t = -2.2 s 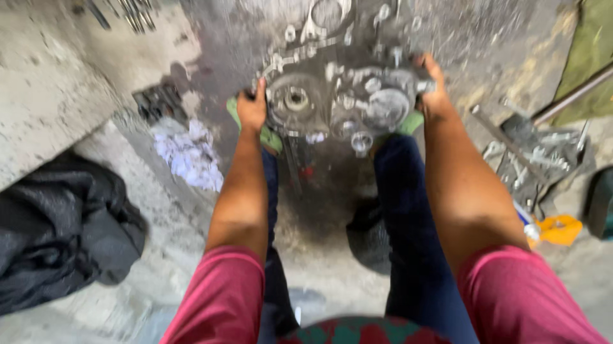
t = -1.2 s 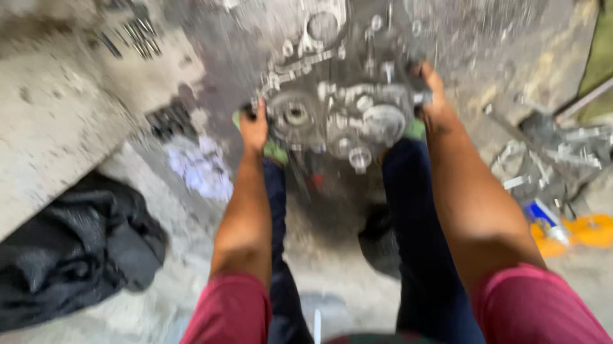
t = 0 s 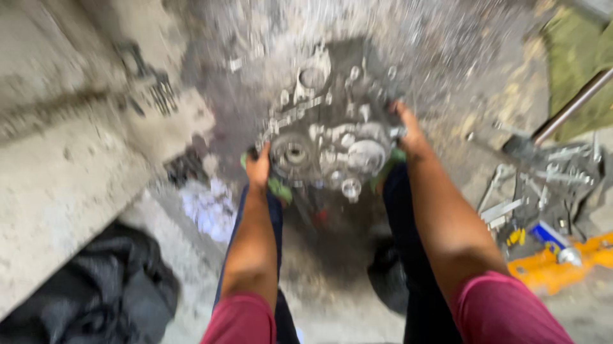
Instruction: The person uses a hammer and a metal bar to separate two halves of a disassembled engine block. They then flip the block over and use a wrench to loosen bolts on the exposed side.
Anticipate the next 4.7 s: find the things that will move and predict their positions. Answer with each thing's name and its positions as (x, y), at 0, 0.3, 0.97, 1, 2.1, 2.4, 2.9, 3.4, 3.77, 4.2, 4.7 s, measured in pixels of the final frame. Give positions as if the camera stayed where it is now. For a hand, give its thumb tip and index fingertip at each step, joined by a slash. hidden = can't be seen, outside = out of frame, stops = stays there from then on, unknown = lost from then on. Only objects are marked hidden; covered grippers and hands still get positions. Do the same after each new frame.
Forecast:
black mesh-covered low seat: (389, 275) (389, 275) (389, 275) (389, 275) (389, 275) (389, 275) (389, 275) (389, 275) (417, 285) (453, 298) hidden
left hand: (269, 137)/(260, 140) (267, 129)/(260, 132) (269, 130)/(264, 138) (269, 130)/(264, 138) (266, 132)/(267, 133) (266, 128)/(262, 136) (264, 133)/(263, 141) (264, 137)/(262, 140) (260, 135)/(268, 138) (251, 133)/(264, 133) (234, 137)/(255, 143)
right hand: (395, 91)/(387, 100) (389, 89)/(382, 97) (390, 92)/(383, 97) (390, 92)/(383, 98) (394, 81)/(385, 90) (388, 89)/(382, 96) (390, 95)/(384, 100) (390, 99)/(381, 105) (428, 111)/(427, 107) (463, 259)/(464, 261) (427, 279)/(429, 283)

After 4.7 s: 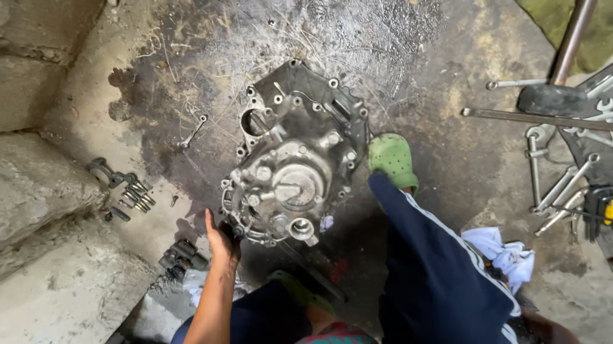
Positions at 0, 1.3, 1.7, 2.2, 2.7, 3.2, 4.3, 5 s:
grey metal engine casing: (292, 158) (287, 146) (273, 142) (275, 149) (274, 164) (278, 150) (275, 142) (271, 146)
long flat metal pry bar: (541, 119) (541, 119) (531, 118) (562, 126) (554, 71) (482, 112) (498, 135) (407, 135)
left hand: (207, 210)/(237, 209) (203, 204)/(223, 213) (189, 198)/(218, 203) (194, 205)/(221, 189) (182, 217)/(190, 186) (189, 201)/(224, 209) (186, 200)/(218, 207) (182, 200)/(211, 180)
right hand: (500, 305)/(508, 309) (483, 208)/(493, 204) (504, 125)/(509, 110) (484, 140)/(486, 127) (553, 100)/(556, 95) (481, 119)/(491, 110) (452, 139)/(472, 132) (424, 141)/(429, 133)

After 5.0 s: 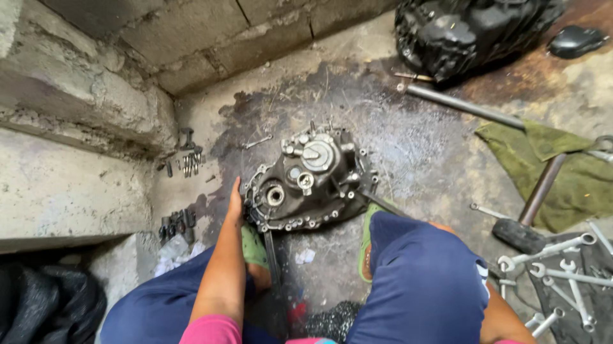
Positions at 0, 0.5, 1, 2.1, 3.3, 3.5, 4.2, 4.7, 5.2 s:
long flat metal pry bar: (407, 218) (458, 220) (439, 228) (450, 250) (428, 239) (448, 240) (435, 228) (438, 230) (468, 232)
left hand: (239, 175)/(259, 180) (257, 183)/(257, 193) (266, 192)/(254, 198) (268, 199)/(246, 199) (260, 203)/(232, 196) stops
right hand: (418, 225)/(424, 227) (422, 211)/(437, 214) (415, 214)/(429, 216) (418, 224)/(433, 233) (407, 224)/(417, 226) (413, 220)/(423, 225) (405, 214)/(416, 216) (418, 222)/(430, 223) (460, 235)/(473, 227)

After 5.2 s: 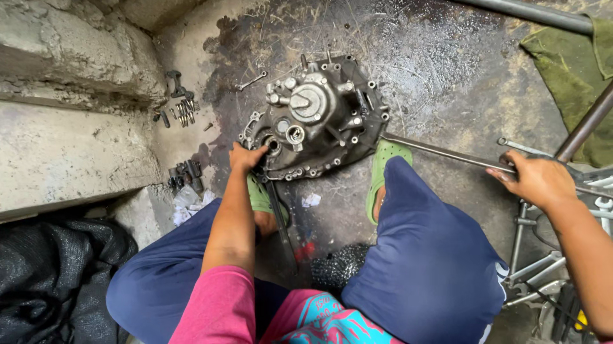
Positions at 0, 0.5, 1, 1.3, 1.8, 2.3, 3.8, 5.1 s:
long flat metal pry bar: (498, 166) (490, 163) (461, 149) (433, 170) (479, 167) (476, 167) (444, 181) outside
left hand: (266, 148)/(233, 143) (265, 149)/(232, 144) (266, 148)/(232, 143) (263, 150)/(231, 146) (267, 147)/(231, 142) (270, 146)/(233, 141) (265, 151)/(234, 147) (279, 142)/(243, 137)
right hand: (487, 174)/(505, 162) (472, 162)/(489, 166) (448, 151)/(460, 153) (424, 166)/(434, 171) (461, 165)/(478, 174) (458, 166)/(476, 176) (437, 179)/(445, 184) outside

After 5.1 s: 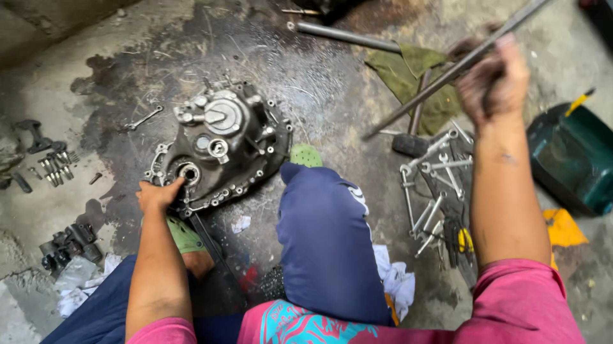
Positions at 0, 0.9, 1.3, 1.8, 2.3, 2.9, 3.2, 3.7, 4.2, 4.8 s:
long flat metal pry bar: (460, 67) (364, 143) (352, 160) (341, 162) (338, 162) (336, 160) (341, 172) (327, 189) (327, 189) (331, 194)
left hand: (184, 178)/(138, 183) (179, 187)/(131, 189) (175, 191)/(127, 194) (174, 190)/(127, 194) (173, 189)/(126, 193) (174, 189)/(130, 194) (177, 189)/(134, 193) (178, 187)/(135, 188) stops
right hand: (505, 48)/(487, 44) (394, 133)/(380, 140) (380, 152)/(367, 156) (360, 149)/(346, 156) (349, 149)/(357, 155) (344, 150)/(350, 155) (346, 174)/(353, 177) (330, 191)/(337, 196) (336, 197)/(345, 196) (339, 200)/(342, 204)

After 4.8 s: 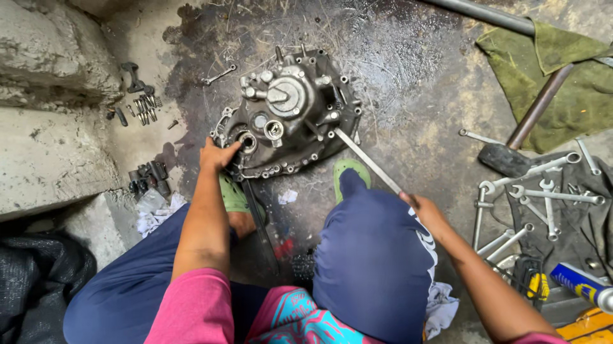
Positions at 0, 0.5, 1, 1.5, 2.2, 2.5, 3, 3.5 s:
long flat metal pry bar: (393, 186) (381, 185) (373, 185) (372, 187) (368, 181) (369, 180) (372, 180) (374, 180)
left hand: (241, 144)/(205, 137) (243, 144)/(206, 136) (242, 144)/(204, 136) (241, 143)/(209, 135) (240, 145)/(205, 136) (243, 141)/(214, 106) (248, 141)/(227, 107) (246, 141)/(224, 107)
right hand: (400, 196)/(402, 200) (386, 192)/(387, 201) (376, 192)/(375, 205) (376, 199)/(375, 210) (374, 199)/(375, 208) (374, 199)/(375, 207) (378, 196)/(381, 203) (385, 199)/(387, 204)

